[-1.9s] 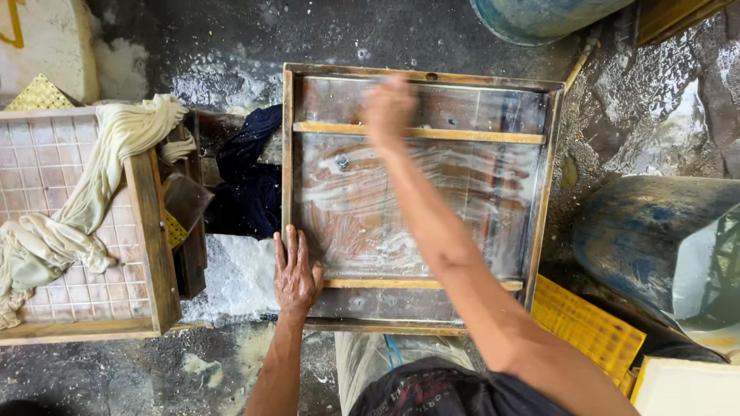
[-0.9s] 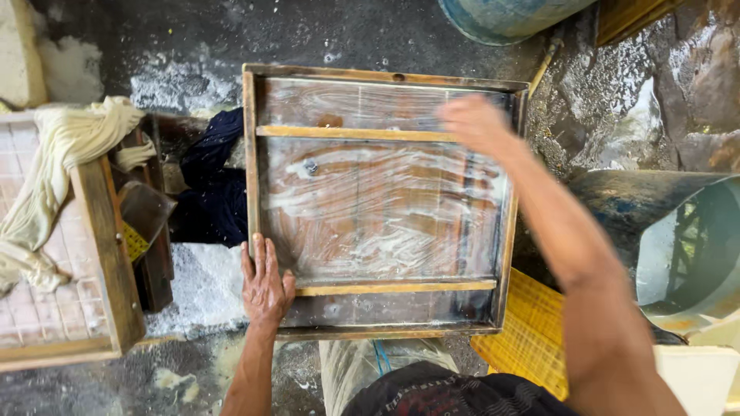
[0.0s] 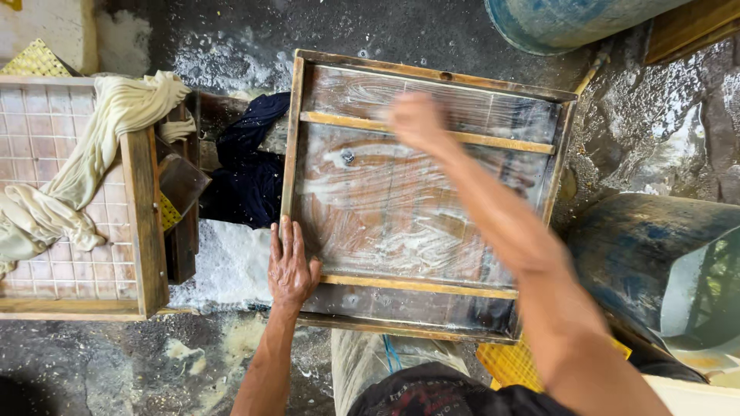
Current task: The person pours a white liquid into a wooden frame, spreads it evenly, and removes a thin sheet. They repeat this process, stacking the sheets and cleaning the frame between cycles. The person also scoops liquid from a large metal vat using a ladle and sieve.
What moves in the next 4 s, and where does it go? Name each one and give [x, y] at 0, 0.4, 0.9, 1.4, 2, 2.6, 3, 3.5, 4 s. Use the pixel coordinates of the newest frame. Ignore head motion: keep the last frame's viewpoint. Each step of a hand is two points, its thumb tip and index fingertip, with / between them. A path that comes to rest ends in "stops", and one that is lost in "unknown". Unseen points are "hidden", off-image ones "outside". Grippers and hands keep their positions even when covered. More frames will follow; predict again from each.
steel wool scrubber: [391, 118] [539, 124] [535, 135] [495, 163] [479, 158] [455, 149] [450, 149] [450, 216] [289, 284]
left hand: [314, 261]/[294, 224] [312, 259]/[295, 223] [311, 260]/[293, 224] [313, 260]/[295, 225] [316, 264]/[299, 226] [317, 263]/[298, 225] [316, 264]/[299, 225] [305, 249]/[289, 220] [310, 291]/[291, 274]
right hand: [383, 113]/[391, 122] [521, 104]/[512, 106] [503, 126]/[511, 137] [475, 156]/[480, 156] [458, 141]/[467, 142] [430, 143]/[432, 134] [418, 136]/[419, 138] [445, 218]/[440, 211] [279, 286]/[285, 275]

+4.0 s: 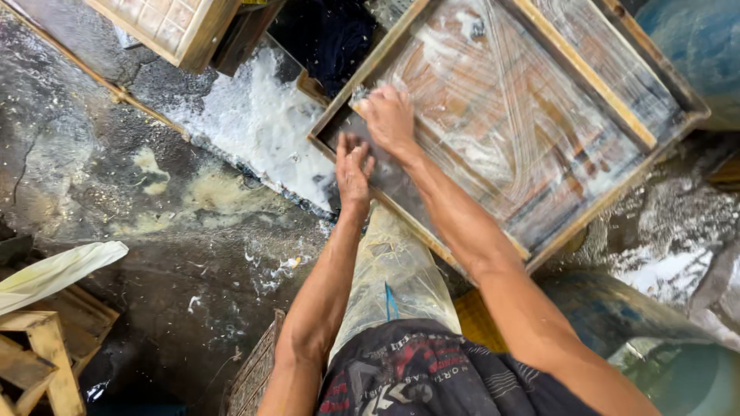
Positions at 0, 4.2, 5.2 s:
steel wool scrubber: [361, 99] hidden [486, 270]
left hand: [357, 135]/[342, 116] [380, 221]/[364, 203] [329, 277]/[311, 259]

